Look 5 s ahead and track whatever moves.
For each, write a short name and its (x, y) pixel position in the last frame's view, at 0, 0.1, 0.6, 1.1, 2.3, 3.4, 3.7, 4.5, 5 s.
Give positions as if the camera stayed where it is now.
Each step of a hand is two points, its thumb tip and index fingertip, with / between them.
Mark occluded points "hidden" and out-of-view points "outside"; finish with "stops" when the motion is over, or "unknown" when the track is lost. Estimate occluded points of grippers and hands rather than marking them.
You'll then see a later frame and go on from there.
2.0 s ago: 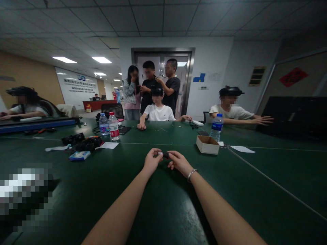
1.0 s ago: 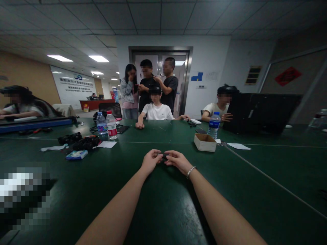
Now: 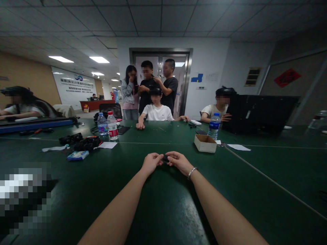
left hand: (164, 155)/(162, 159) (164, 155)/(163, 159) (166, 159)/(163, 155) (163, 153)/(161, 157) (163, 156)/(163, 158) (163, 158)/(161, 151) (162, 157)/(162, 153) stops

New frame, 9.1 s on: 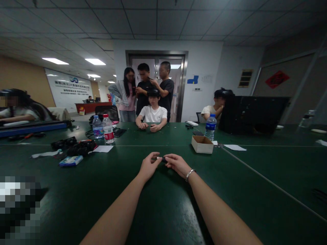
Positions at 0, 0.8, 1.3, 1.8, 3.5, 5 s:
right hand: (165, 159)/(165, 157) (165, 159)/(165, 157) (164, 162)/(164, 157) (165, 159)/(165, 157) (178, 160)/(175, 157) unknown

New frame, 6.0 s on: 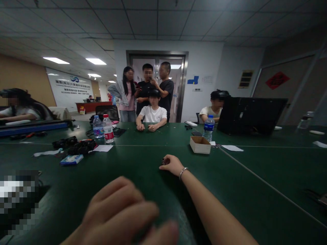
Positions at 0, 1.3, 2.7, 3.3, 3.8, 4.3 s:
right hand: (160, 169)/(163, 163) (160, 162)/(158, 157) (162, 157)/(162, 156) stops

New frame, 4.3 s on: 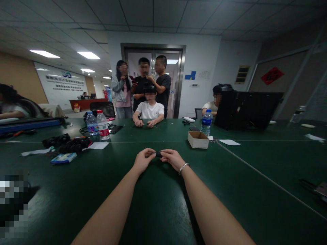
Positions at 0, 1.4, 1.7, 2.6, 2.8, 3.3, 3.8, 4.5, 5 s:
left hand: (155, 156)/(155, 153) (152, 149)/(152, 162) (155, 151)/(155, 154) (156, 151)/(154, 157) (155, 151)/(154, 157) (155, 150)/(154, 158) (156, 154)/(156, 151) stops

